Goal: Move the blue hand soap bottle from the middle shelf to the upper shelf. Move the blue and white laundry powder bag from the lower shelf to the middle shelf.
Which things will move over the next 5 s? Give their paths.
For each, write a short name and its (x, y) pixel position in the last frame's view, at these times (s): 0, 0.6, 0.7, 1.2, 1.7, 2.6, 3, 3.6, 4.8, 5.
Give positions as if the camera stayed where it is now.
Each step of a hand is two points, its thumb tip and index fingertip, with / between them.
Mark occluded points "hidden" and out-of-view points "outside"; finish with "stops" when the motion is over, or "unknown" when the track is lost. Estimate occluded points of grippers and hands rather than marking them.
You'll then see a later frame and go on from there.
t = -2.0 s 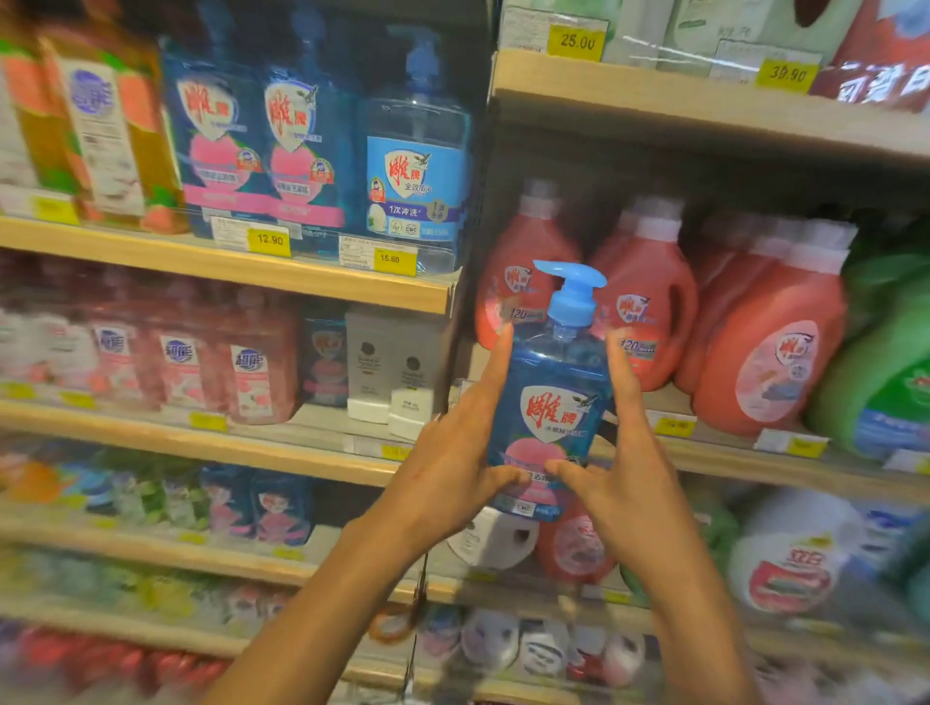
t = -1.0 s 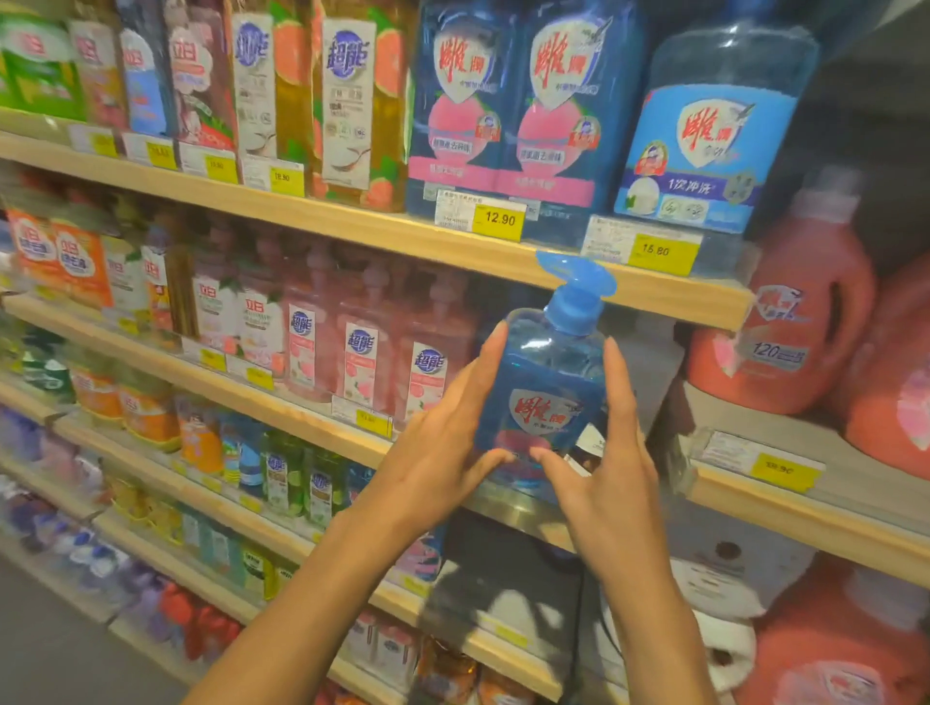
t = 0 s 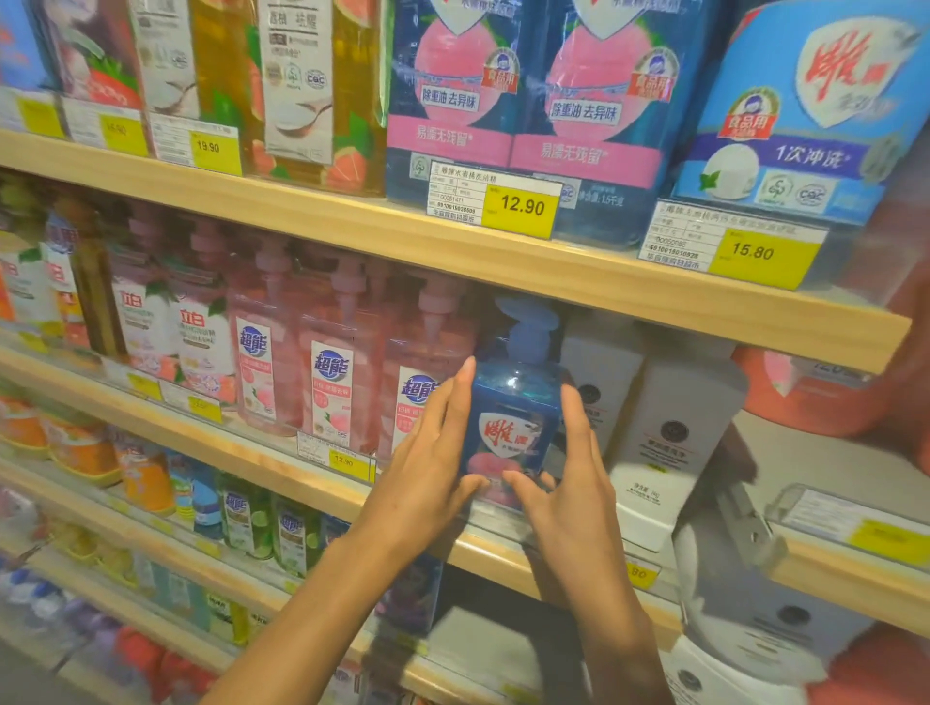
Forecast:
left hand: (492, 474)/(466, 360) (479, 461)/(470, 362) (475, 453)/(464, 365) outside/(811, 614) unknown
right hand: (508, 471)/(554, 382) (511, 460)/(538, 395) (524, 468)/(549, 392) outside unknown

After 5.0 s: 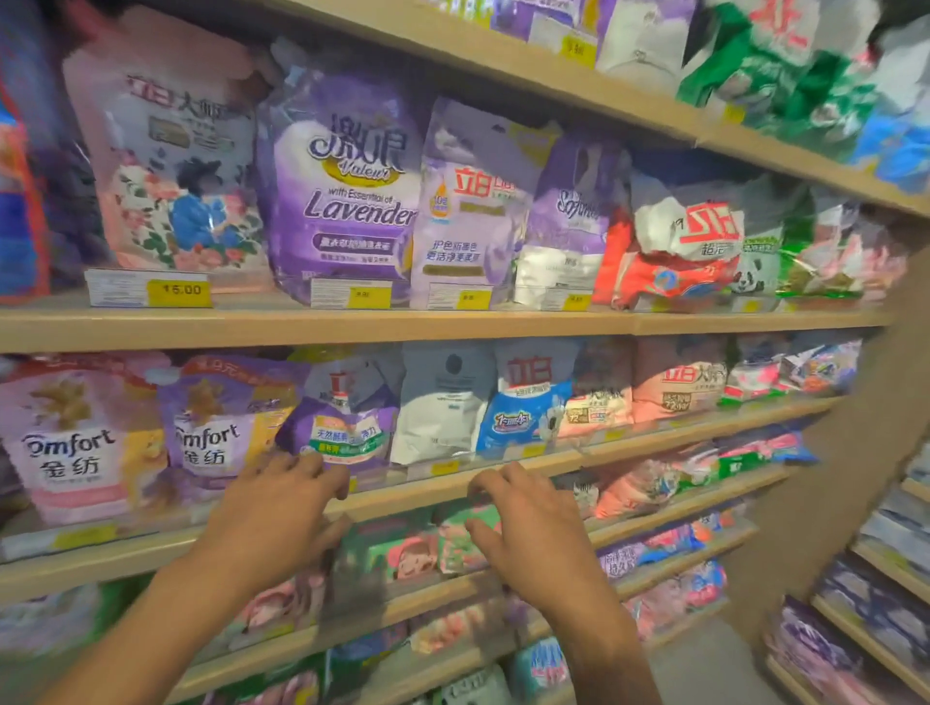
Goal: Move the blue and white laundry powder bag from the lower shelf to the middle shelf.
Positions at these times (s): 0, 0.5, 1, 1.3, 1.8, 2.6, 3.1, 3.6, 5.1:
blue and white laundry powder bag: (526, 395) (526, 395) (526, 395) (529, 391) (542, 381) (529, 432) (333, 553) outside outside
left hand: (363, 512)/(353, 481) (486, 454)/(474, 433) (512, 432)/(504, 412) (519, 432)/(519, 383) (534, 407)/(530, 364) (528, 504)/(523, 431) (342, 691)/(324, 571) outside outside
right hand: (469, 510)/(471, 479) (556, 455)/(547, 413) (562, 426)/(561, 380) (550, 425)/(555, 375) (557, 412)/(562, 365) (555, 494)/(557, 418) (393, 623)/(394, 505) outside outside

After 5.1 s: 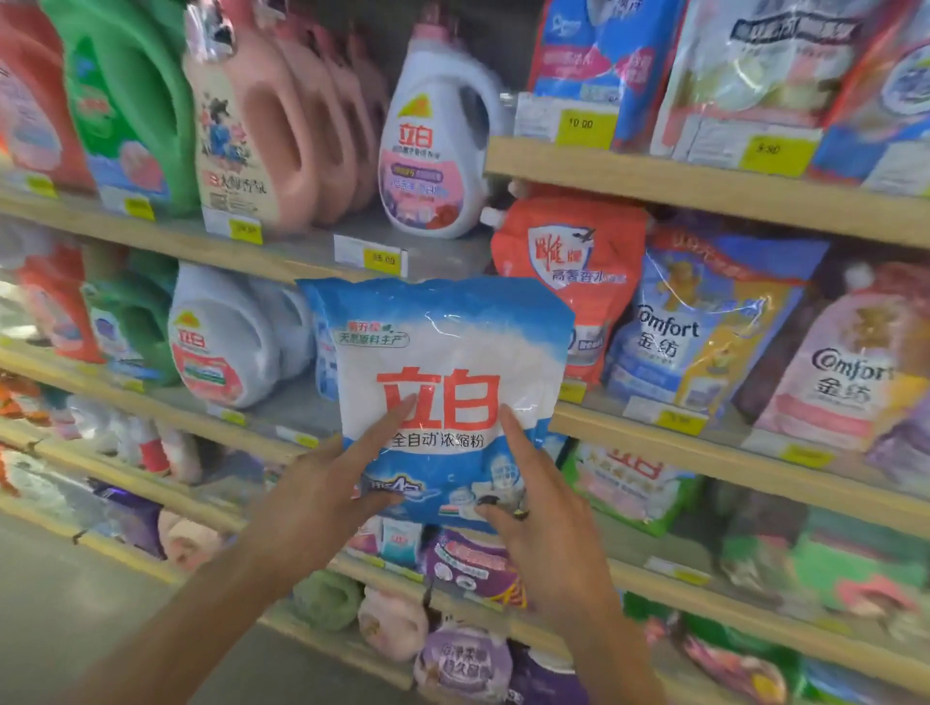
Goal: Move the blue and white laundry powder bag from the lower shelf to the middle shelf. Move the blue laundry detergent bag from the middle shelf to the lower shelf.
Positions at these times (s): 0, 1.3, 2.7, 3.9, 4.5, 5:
blue and white laundry powder bag: (440, 403) (511, 447) (519, 459) (519, 459) hidden hidden
blue detergent pouch with red edges: (889, 102) (889, 102) (889, 102) (889, 102) (889, 102) outside
left hand: (400, 495)/(401, 401) (480, 481)/(492, 429) (482, 453)/(478, 375) outside (892, 78)/(892, 10) outside
right hand: (478, 504)/(505, 413) (520, 497)/(542, 448) (628, 554)/(655, 506) outside outside outside

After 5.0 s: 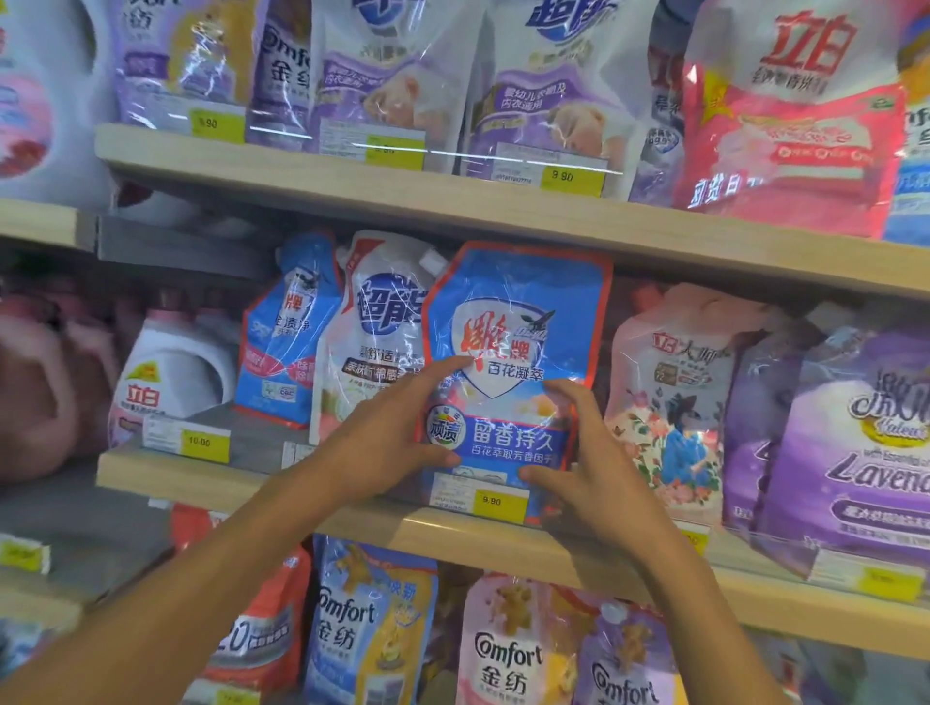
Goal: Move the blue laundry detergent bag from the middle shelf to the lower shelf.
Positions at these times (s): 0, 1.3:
blue detergent pouch with red edges: (509, 375) (226, 252)
left hand: (460, 456)/(474, 357) (168, 355)/(134, 250)
right hand: (518, 473)/(540, 392) (262, 375)/(226, 269)

